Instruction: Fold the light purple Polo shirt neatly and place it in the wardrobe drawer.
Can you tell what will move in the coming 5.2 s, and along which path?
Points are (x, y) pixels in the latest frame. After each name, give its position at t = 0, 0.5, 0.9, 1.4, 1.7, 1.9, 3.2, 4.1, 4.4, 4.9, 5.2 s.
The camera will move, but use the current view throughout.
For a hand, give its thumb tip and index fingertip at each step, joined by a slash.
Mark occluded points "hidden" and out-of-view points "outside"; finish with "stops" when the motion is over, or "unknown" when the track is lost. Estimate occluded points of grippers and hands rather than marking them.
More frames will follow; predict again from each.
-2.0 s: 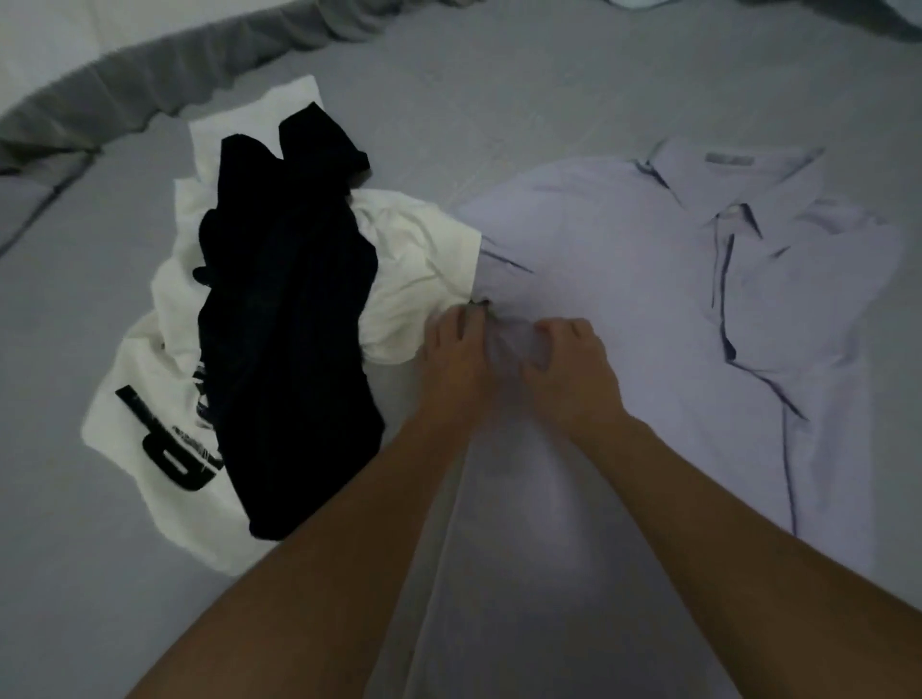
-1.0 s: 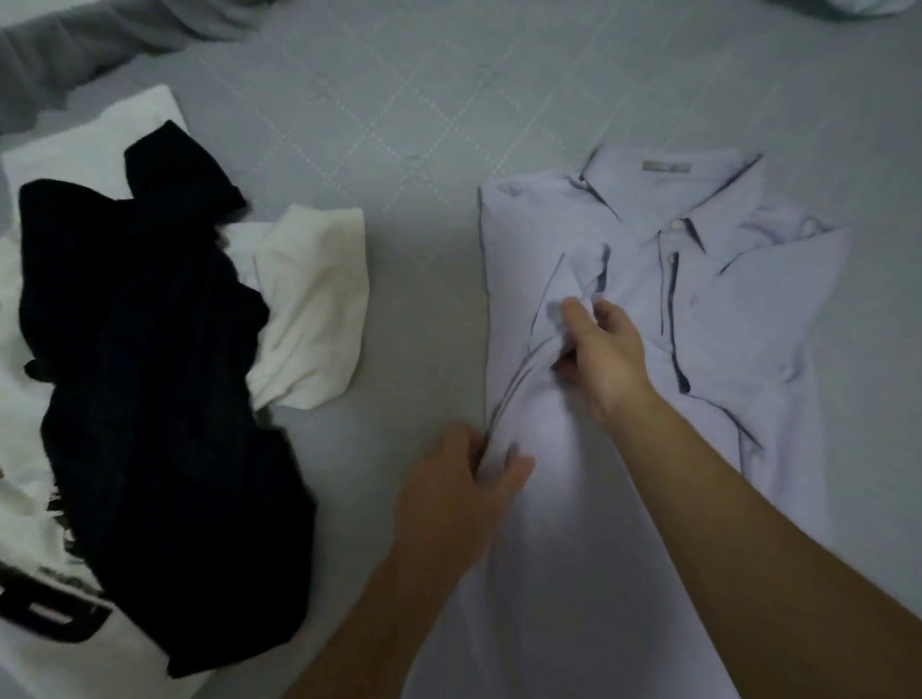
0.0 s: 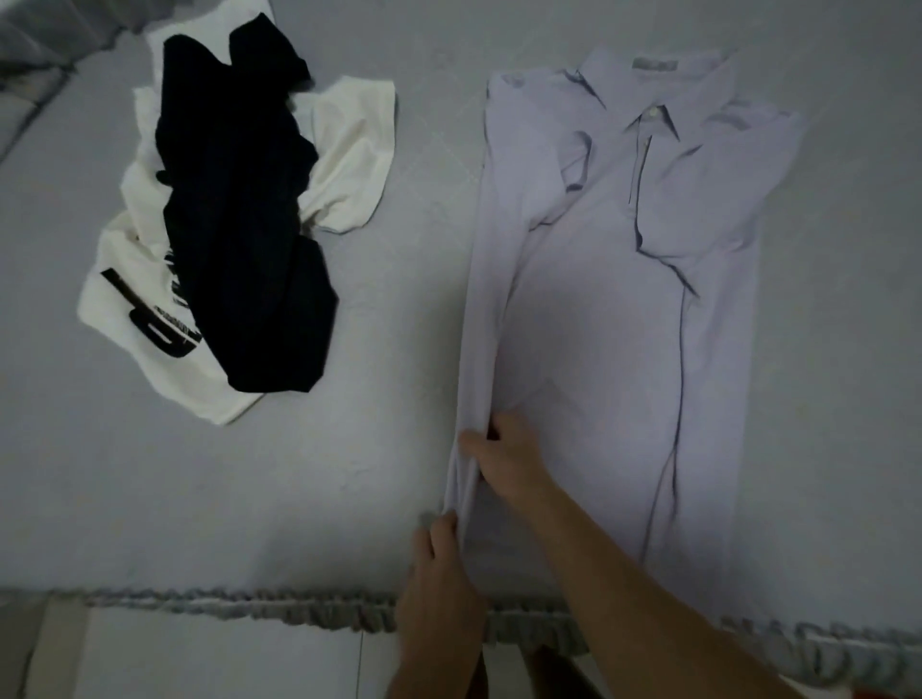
light purple polo shirt: (605, 331) (611, 339) (611, 343) (608, 367) (624, 395) (639, 357) (611, 288) (657, 291) (605, 368) stops
left hand: (463, 559)/(454, 516) (471, 529)/(443, 502) (459, 545)/(450, 553) (445, 594)/(430, 589) (460, 607)/(460, 605) (462, 554)/(485, 531) (479, 282)/(467, 285) (450, 210)/(457, 207) (474, 416)/(483, 391) (548, 389)/(550, 389) (534, 359)/(535, 352)
right hand: (458, 439)/(463, 440) (527, 498)/(525, 510) (682, 550)/(727, 536) (714, 597)/(705, 598) (762, 591)/(763, 563) (792, 499)/(766, 492) (744, 312)/(750, 314) (838, 249)/(819, 243) (722, 420)/(727, 414) (678, 425)/(677, 430) (691, 392)/(699, 385)

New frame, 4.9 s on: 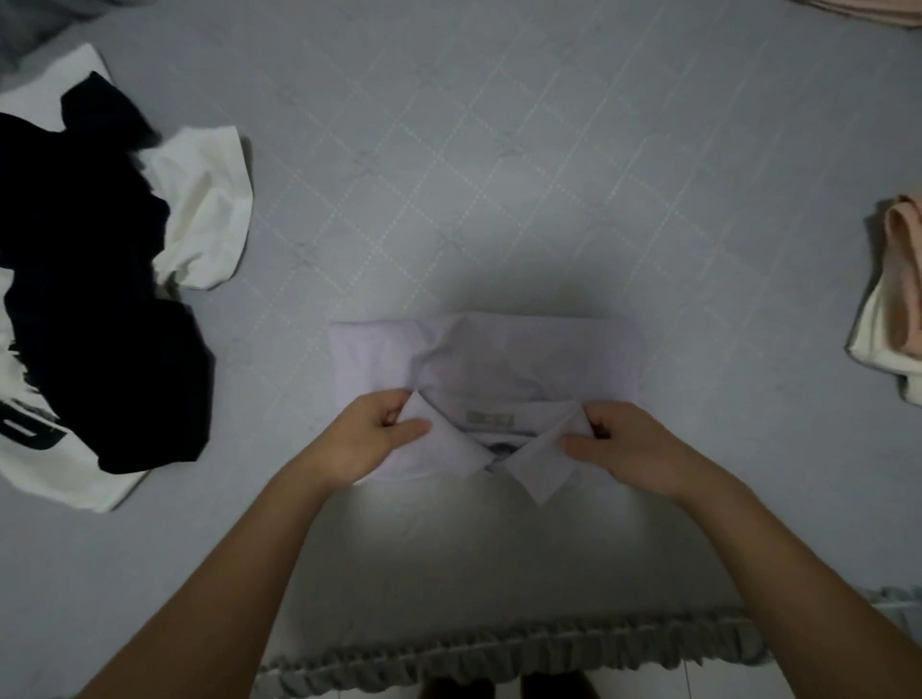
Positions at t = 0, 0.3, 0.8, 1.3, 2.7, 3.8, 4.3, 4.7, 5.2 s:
left hand: (427, 422)/(432, 420) (410, 394)/(413, 385) (358, 350)/(342, 311) (368, 375)/(353, 395) unknown
right hand: (558, 438)/(557, 443) (571, 400)/(584, 390) (599, 344)/(622, 302) (616, 391)/(615, 403) unknown

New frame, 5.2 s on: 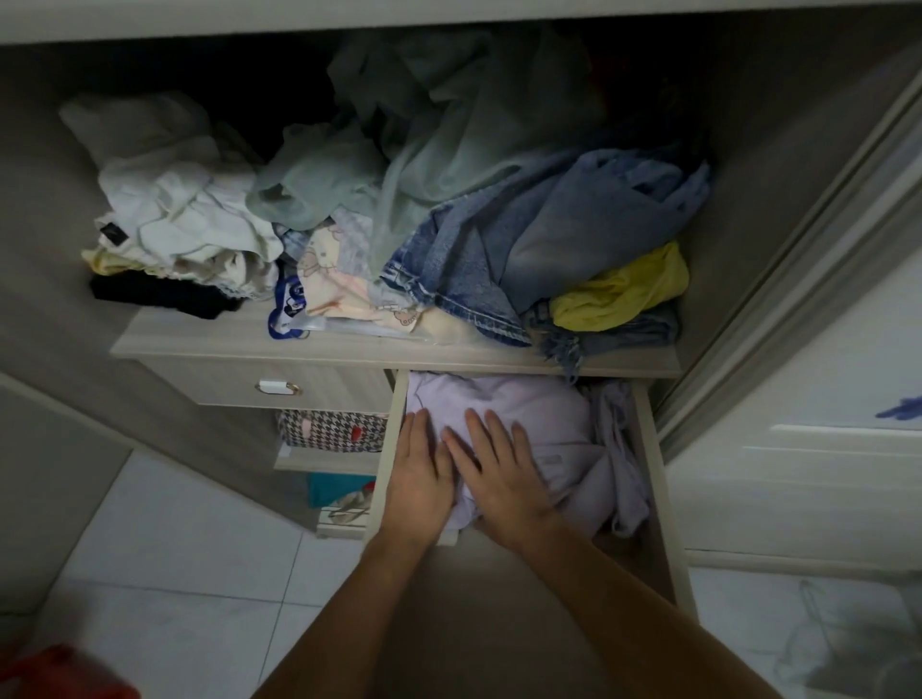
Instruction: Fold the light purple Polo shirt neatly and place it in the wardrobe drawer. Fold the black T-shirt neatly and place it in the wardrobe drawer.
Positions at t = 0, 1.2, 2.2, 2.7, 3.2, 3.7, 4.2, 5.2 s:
light purple polo shirt: (533, 447) (532, 454) (511, 483) outside hidden hidden hidden hidden
left hand: (440, 443)/(424, 415) (439, 464)/(422, 425) (491, 512)/(477, 449) outside unknown
right hand: (469, 512)/(454, 428) (462, 404)/(448, 386) (635, 516)/(655, 479) outside unknown

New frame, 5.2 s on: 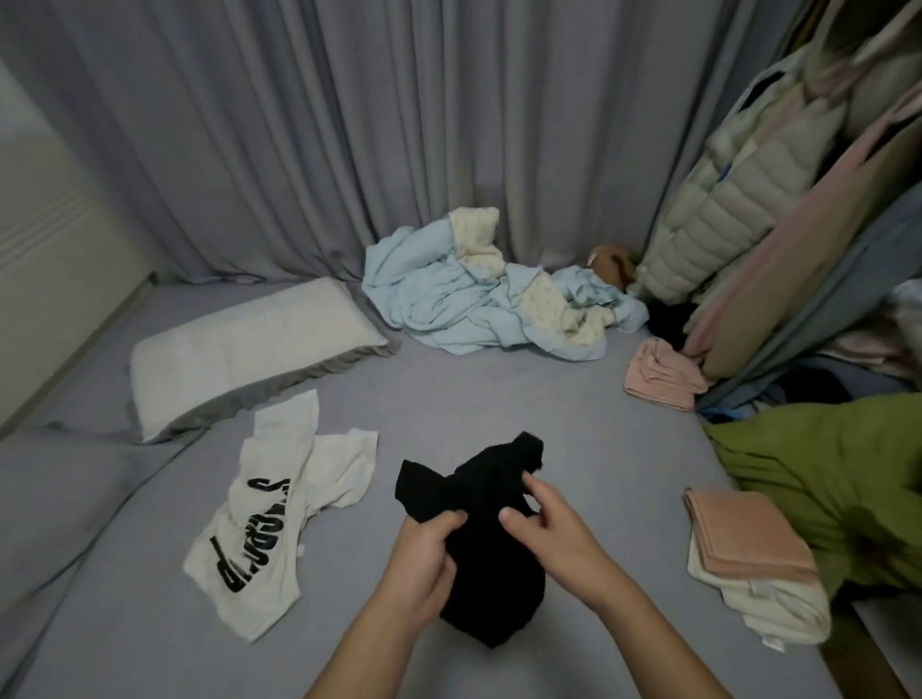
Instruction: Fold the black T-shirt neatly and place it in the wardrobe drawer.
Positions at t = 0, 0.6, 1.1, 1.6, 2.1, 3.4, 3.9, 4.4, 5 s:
black T-shirt: (487, 540) (484, 465) (484, 435) (444, 394) (497, 454) (504, 410) (489, 349) (470, 392) (506, 360)
left hand: (472, 517)/(483, 486) (453, 333)/(418, 302) (464, 292)/(473, 292) (336, 185)/(352, 188) (503, 386)/(429, 298) (462, 333)/(472, 309) (414, 211)/(415, 186) (361, 272)/(335, 244) (454, 349)/(457, 343)
right hand: (500, 512)/(510, 466) (504, 335)/(502, 342) (476, 289)/(478, 289) (494, 338)/(484, 355) (450, 277)/(437, 280) (474, 260)/(461, 228) (523, 325)/(506, 328) (539, 223)/(514, 229) (580, 180)/(541, 188)

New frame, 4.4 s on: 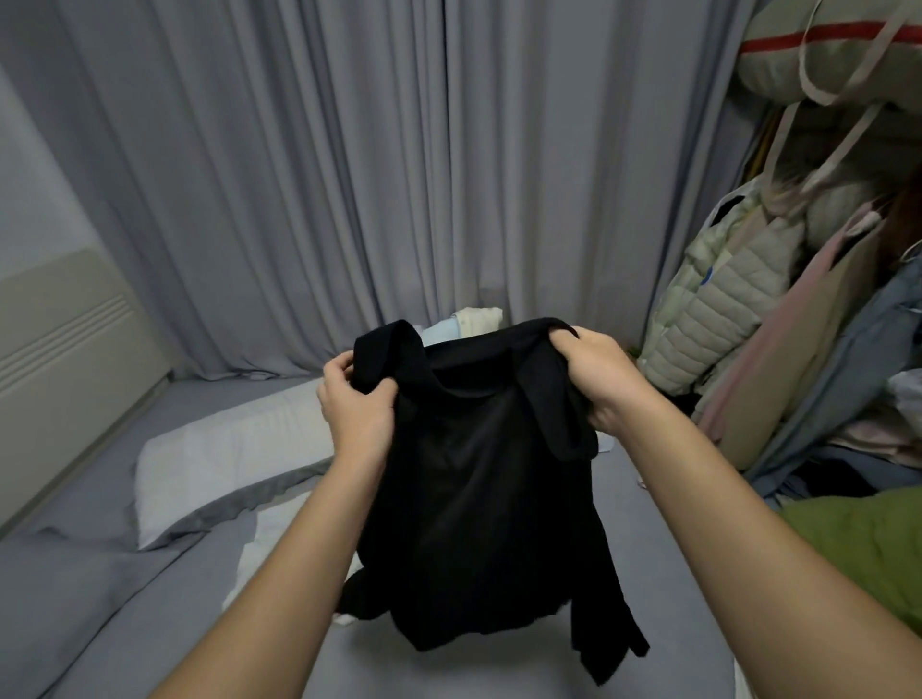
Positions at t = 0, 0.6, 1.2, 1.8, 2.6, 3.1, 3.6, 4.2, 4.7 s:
black T-shirt: (483, 490) (525, 464) (515, 462) (437, 572) (535, 594) (490, 565) (506, 574) (476, 612) (495, 564)
left hand: (387, 381)/(364, 357) (472, 452)/(476, 446) (343, 418)/(349, 421) (433, 413)/(453, 410) (467, 437)/(487, 428) (410, 415)/(433, 409) (390, 472)/(398, 464) (368, 510)/(377, 512) (394, 464)/(410, 447)
right hand: (549, 337)/(527, 343) (583, 304)/(549, 308) (696, 305)/(650, 301) (496, 540)/(492, 533) (492, 448)/(497, 453) (558, 522)/(559, 526) (546, 462)/(551, 453) (582, 574)/(580, 576) (583, 505)/(564, 498)

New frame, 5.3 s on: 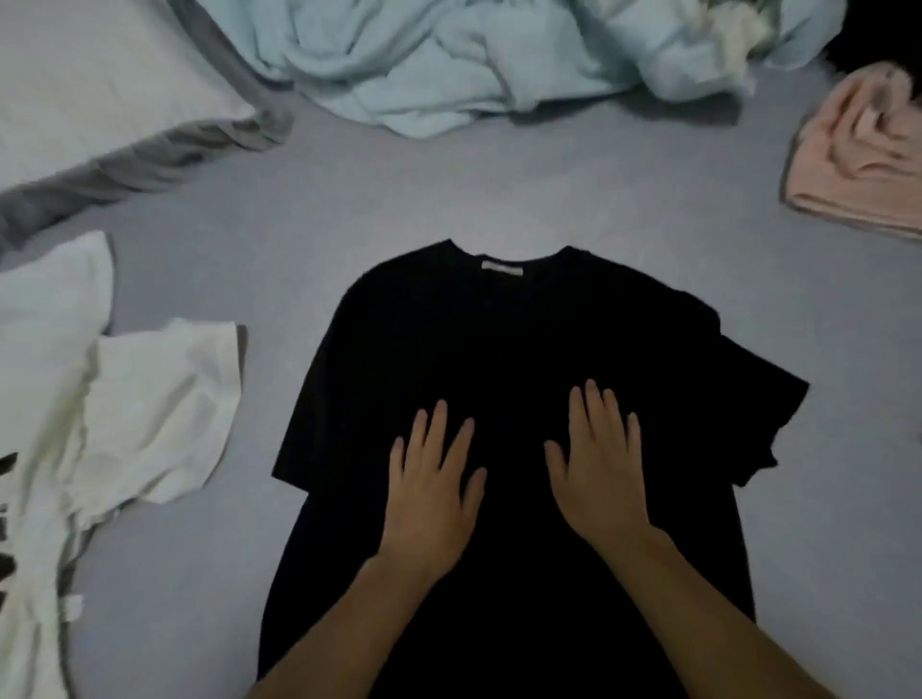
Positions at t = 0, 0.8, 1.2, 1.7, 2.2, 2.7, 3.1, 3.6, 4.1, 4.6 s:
black T-shirt: (511, 468) (508, 557) (513, 571) (506, 595) (507, 620) (509, 615) (511, 598) (511, 605) (518, 601) (505, 507)
left hand: (477, 466)/(465, 416) outside outside outside outside outside outside outside (310, 576)/(280, 539) (207, 396)/(187, 376)
right hand: (553, 439)/(583, 388) outside outside outside outside outside outside outside (571, 677)/(581, 600) (445, 502)/(455, 437)

